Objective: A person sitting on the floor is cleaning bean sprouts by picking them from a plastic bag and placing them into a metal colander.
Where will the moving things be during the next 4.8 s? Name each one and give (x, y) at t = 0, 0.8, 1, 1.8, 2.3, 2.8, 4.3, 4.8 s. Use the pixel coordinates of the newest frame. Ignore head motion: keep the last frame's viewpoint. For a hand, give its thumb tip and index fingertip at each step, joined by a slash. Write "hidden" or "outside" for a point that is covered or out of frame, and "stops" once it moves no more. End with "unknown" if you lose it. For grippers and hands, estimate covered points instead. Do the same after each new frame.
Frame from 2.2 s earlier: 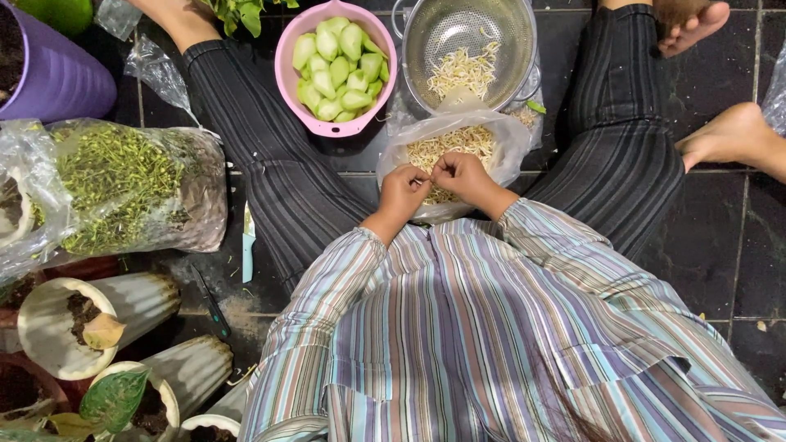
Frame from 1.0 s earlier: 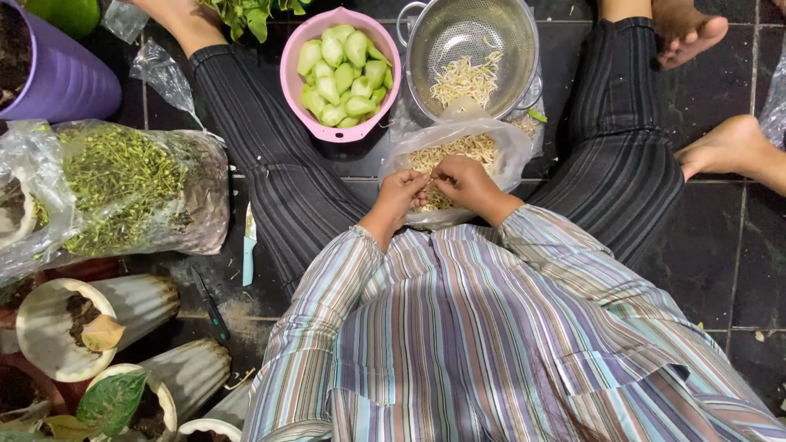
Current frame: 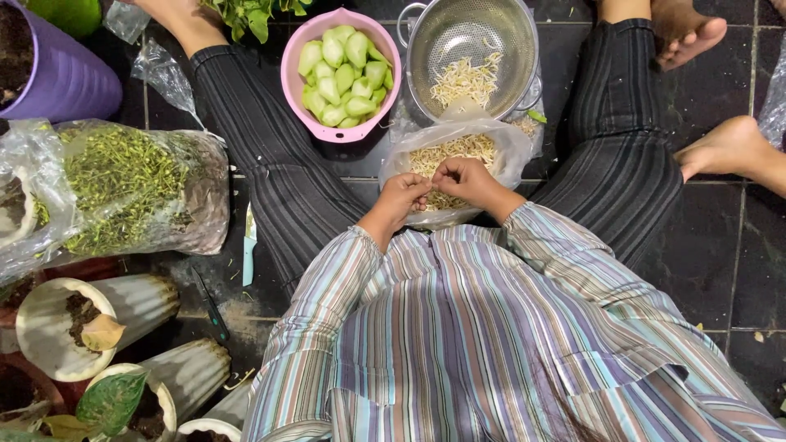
left hand: (430, 184)/(429, 184) (418, 176)/(421, 176) (412, 180)/(419, 177) (429, 182)/(431, 172) (430, 185)/(429, 182) (423, 188)/(425, 183) (429, 186)/(430, 186) (429, 181)/(427, 182)
right hand: (436, 186)/(437, 182) (457, 161)/(458, 153) (452, 170)/(445, 169) (443, 171)/(443, 170) (432, 182)/(433, 178) (441, 165)/(440, 167) (435, 178)/(436, 174) (439, 174)/(437, 173)

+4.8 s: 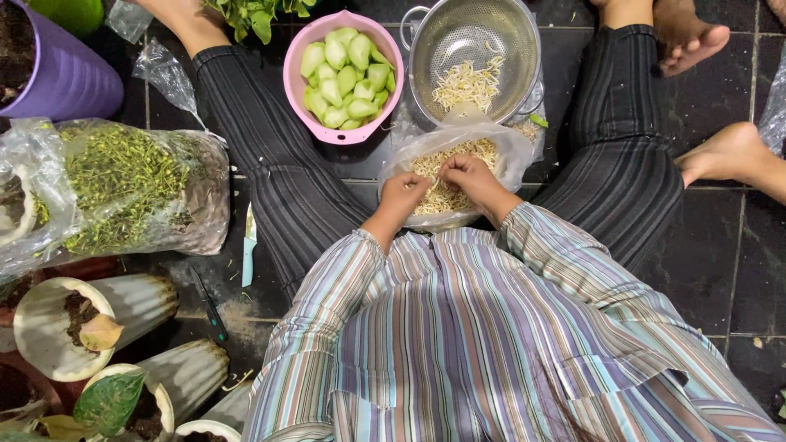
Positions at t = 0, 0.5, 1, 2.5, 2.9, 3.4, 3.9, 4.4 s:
left hand: (430, 183)/(428, 184) (433, 194)/(434, 192) (415, 170)/(422, 181) (422, 179)/(424, 178) (410, 170)/(414, 174) (428, 181)/(428, 180) (426, 187)/(426, 189) (417, 177)/(424, 174)
right hand: (440, 176)/(438, 174) (435, 181)/(435, 179) (446, 171)/(446, 172) (446, 162)/(444, 163) (441, 166)/(441, 159) (441, 179)/(440, 177) (439, 179)/(442, 176) (439, 161)/(442, 156)

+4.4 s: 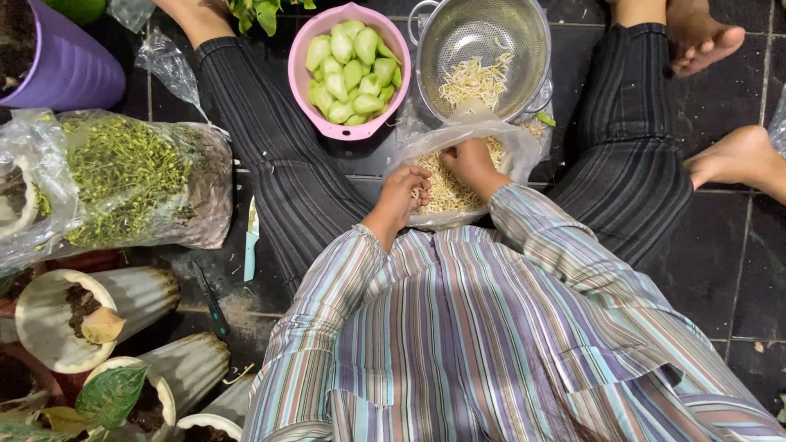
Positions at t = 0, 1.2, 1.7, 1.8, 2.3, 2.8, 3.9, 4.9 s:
left hand: (421, 176)/(428, 172) (423, 172)/(427, 173) (413, 164)/(417, 169) (416, 166)/(418, 169) (426, 175)/(430, 175) (427, 175)/(427, 173) (408, 161)/(412, 168) (418, 166)/(419, 168)
right hand: (443, 160)/(447, 154) (458, 157)/(455, 152) (441, 172)/(442, 168) (443, 168)/(444, 166) (446, 175)/(446, 175) (441, 173)/(442, 177) (434, 170)/(432, 162) (442, 166)/(444, 164)

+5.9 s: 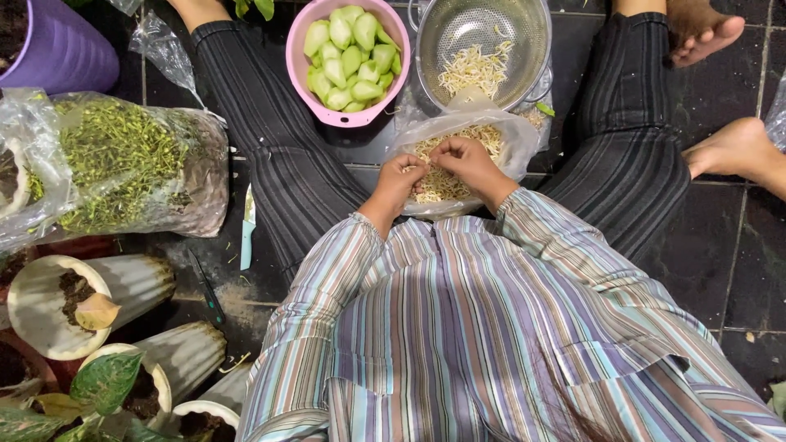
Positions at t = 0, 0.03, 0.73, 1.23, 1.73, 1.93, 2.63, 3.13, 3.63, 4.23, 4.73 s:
left hand: (427, 168)/(426, 165) (427, 168)/(425, 165) (419, 162)/(421, 161) (407, 153)/(408, 157) (428, 168)/(425, 165) (426, 167)/(425, 166) (423, 162)/(420, 162) (425, 162)/(424, 160) (417, 157)/(422, 159) (416, 160)/(421, 161) (409, 157)/(415, 144)
right hand: (432, 161)/(432, 156) (433, 161)/(433, 157) (438, 151)/(441, 153) (435, 176)/(440, 174) (437, 167)/(437, 166) (433, 169)/(432, 169) (427, 170)/(429, 165) (430, 169)/(432, 168) (447, 154)/(442, 152) (548, 106)/(546, 112) (527, 105)/(531, 106)

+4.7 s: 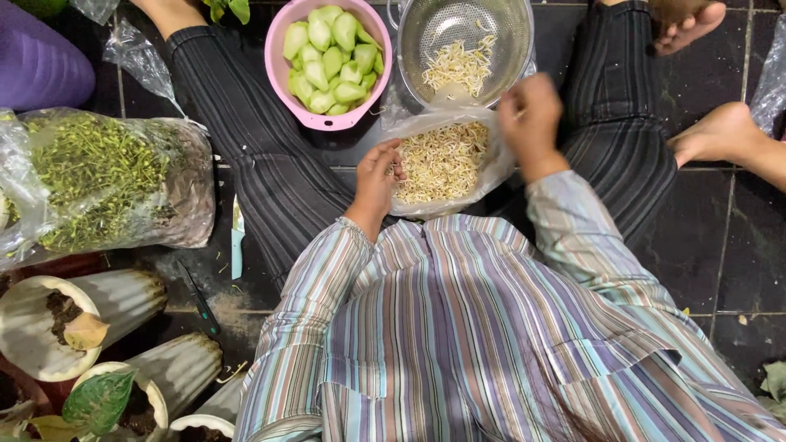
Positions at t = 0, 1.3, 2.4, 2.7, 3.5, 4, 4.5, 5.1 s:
left hand: (393, 154)/(398, 141) (411, 166)/(409, 164) (401, 168)/(405, 166) (401, 160)/(402, 162) (411, 169)/(410, 165) (411, 174)/(410, 171) (387, 153)/(389, 157) (414, 170)/(411, 164)
right hand: (508, 95)/(512, 96) (416, 164)/(413, 154) (428, 166)/(429, 157) (421, 164)/(425, 160) (420, 166)/(416, 156) (422, 159)/(423, 159) (412, 173)/(411, 166) (418, 177)/(418, 169)

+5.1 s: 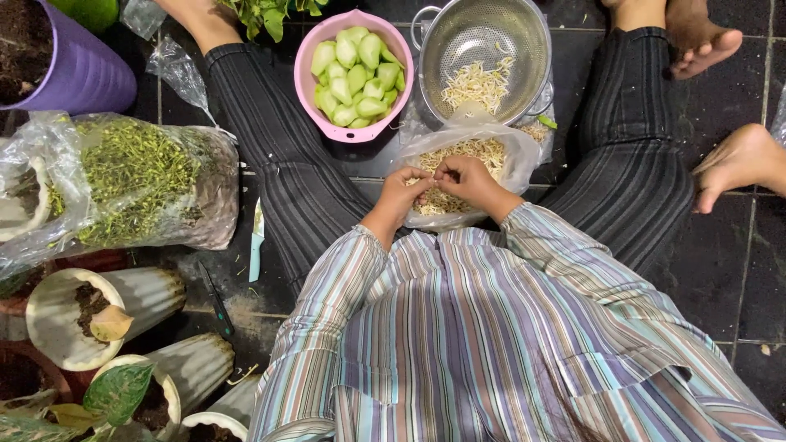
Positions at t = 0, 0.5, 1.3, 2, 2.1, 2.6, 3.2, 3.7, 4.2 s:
left hand: (433, 181)/(430, 176) (430, 178)/(430, 176) (415, 174)/(418, 166) (430, 181)/(427, 180) (430, 182)/(428, 180) (432, 184)/(431, 180) (431, 182)/(428, 178) (432, 179)/(432, 174) (435, 191)/(433, 186)

